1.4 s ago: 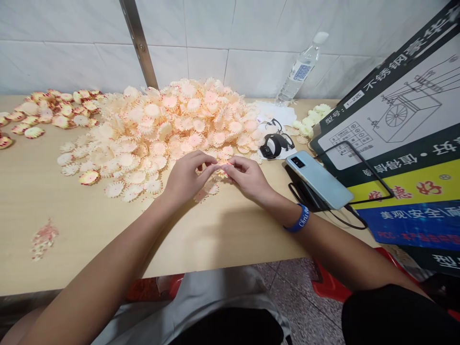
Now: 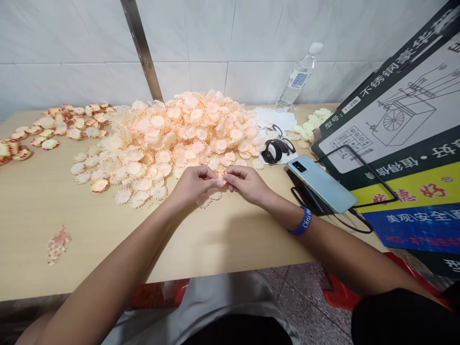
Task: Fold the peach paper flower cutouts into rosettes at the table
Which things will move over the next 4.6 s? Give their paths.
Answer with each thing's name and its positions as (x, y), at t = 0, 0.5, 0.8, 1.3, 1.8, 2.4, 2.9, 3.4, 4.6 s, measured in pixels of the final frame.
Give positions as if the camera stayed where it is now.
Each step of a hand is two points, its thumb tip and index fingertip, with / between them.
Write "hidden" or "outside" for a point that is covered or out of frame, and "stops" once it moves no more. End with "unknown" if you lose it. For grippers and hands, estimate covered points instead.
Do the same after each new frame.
left hand: (227, 182)/(216, 186) (219, 171)/(210, 178) (224, 180)/(218, 185) (205, 160)/(196, 169) (174, 141)/(169, 150) (201, 160)/(205, 156) (220, 174)/(220, 173) (217, 175)/(220, 176) (221, 173)/(222, 173)
right hand: (221, 175)/(225, 183) (225, 170)/(226, 177) (221, 175)/(223, 182) (219, 177)/(226, 183) (220, 186)/(234, 187) (223, 172)/(233, 183) (222, 174)/(231, 185) (222, 181)/(227, 189) (223, 175)/(232, 186)

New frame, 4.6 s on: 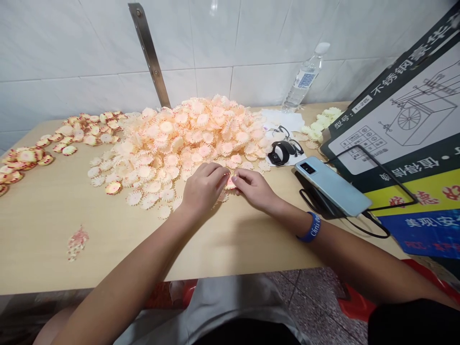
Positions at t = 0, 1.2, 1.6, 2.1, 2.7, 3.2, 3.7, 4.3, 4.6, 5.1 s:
left hand: (228, 175)/(228, 176) (223, 176)/(224, 179) (223, 178)/(224, 182) (225, 180)/(227, 180) (220, 181)/(220, 183) (217, 178)/(217, 182) (201, 168)/(201, 170) (206, 162)/(206, 174) (211, 166)/(215, 167) (232, 178)/(230, 178)
right hand: (229, 177)/(239, 188) (229, 181)/(236, 188) (229, 179)/(228, 185) (229, 175)/(237, 186) (227, 180)/(233, 187) (228, 179)/(232, 184) (234, 180)/(244, 185) (235, 172)/(243, 179) (233, 173)/(236, 176) (230, 174)/(239, 182)

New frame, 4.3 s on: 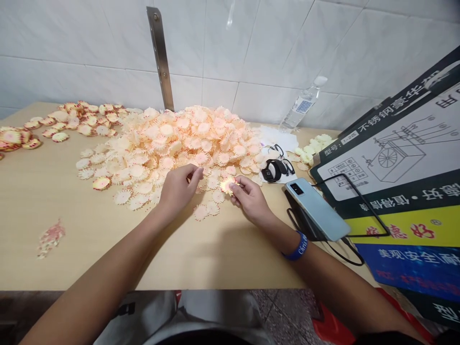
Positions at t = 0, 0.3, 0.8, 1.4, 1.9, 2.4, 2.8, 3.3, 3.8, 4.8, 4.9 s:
small stack of peach paper flower cutouts: (227, 185) (227, 185) (227, 189) (223, 190) (221, 190) (221, 193) (221, 193) (223, 189) (223, 191) stops
left hand: (201, 170)/(200, 182) (206, 174)/(210, 176) (225, 189)/(223, 189) (214, 181)/(213, 187) (216, 186)/(217, 191) (218, 191)/(209, 195) (219, 190)/(202, 192) (191, 161)/(188, 152) (200, 170)/(194, 179) (220, 187)/(219, 189) (220, 187)/(220, 189)
right hand: (229, 184)/(235, 192) (226, 184)/(229, 188) (223, 185)/(231, 193) (222, 186)/(229, 195) (221, 190)/(229, 198) (219, 190)/(225, 198) (220, 190)/(227, 198) (223, 186)/(229, 195) (224, 186)/(230, 196) (225, 187)/(230, 200) (224, 188)/(228, 199)

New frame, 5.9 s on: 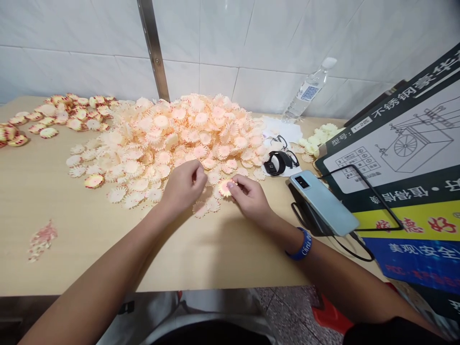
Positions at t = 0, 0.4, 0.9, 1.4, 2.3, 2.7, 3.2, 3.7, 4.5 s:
small stack of peach paper flower cutouts: (226, 188) (228, 184) (224, 189) (219, 202) (206, 217) (201, 220) (198, 220) (220, 184) (226, 178)
left hand: (198, 171)/(197, 181) (206, 169)/(208, 173) (18, 213)/(21, 220) (142, 232)/(151, 224) (198, 224)/(196, 222) (194, 224)/(194, 224) (183, 222)/(188, 223) (207, 187)/(215, 181) (217, 163)/(210, 176)
right hand: (227, 183)/(232, 195) (227, 180)/(232, 192) (218, 188)/(222, 189) (210, 202)/(216, 206) (203, 221)/(202, 223) (199, 225)/(198, 229) (202, 223)/(199, 226) (220, 182)/(222, 191) (226, 175)/(236, 185)

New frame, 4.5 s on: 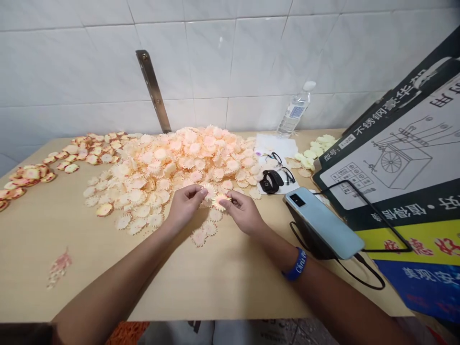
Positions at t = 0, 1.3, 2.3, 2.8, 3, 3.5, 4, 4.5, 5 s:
left hand: (210, 189)/(205, 201) (217, 199)/(213, 203) (223, 214)/(212, 211) (219, 201)/(210, 204) (220, 206)/(214, 207) (202, 188)/(199, 190) (204, 187)/(204, 187) (177, 174)/(177, 181) (214, 197)/(214, 198)
right hand: (220, 199)/(230, 208) (219, 199)/(225, 206) (217, 205)/(219, 205) (218, 201)/(221, 205) (217, 203)/(218, 205) (218, 199)/(222, 204) (218, 198)/(223, 205) (218, 199)/(226, 207) (217, 200)/(223, 205)

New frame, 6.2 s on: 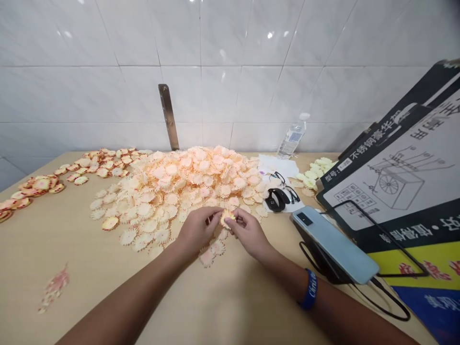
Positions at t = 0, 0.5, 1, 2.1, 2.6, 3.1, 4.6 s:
left hand: (219, 215)/(225, 214) (219, 212)/(218, 217) (188, 191)/(188, 195) (216, 204)/(211, 211) (221, 207)/(217, 214) (226, 217)/(214, 219) (173, 184)/(173, 191)
right hand: (224, 216)/(234, 224) (226, 216)/(237, 225) (231, 219)/(243, 230) (225, 214)/(237, 226) (228, 212)/(240, 226) (227, 214)/(227, 223) (230, 217)/(241, 229)

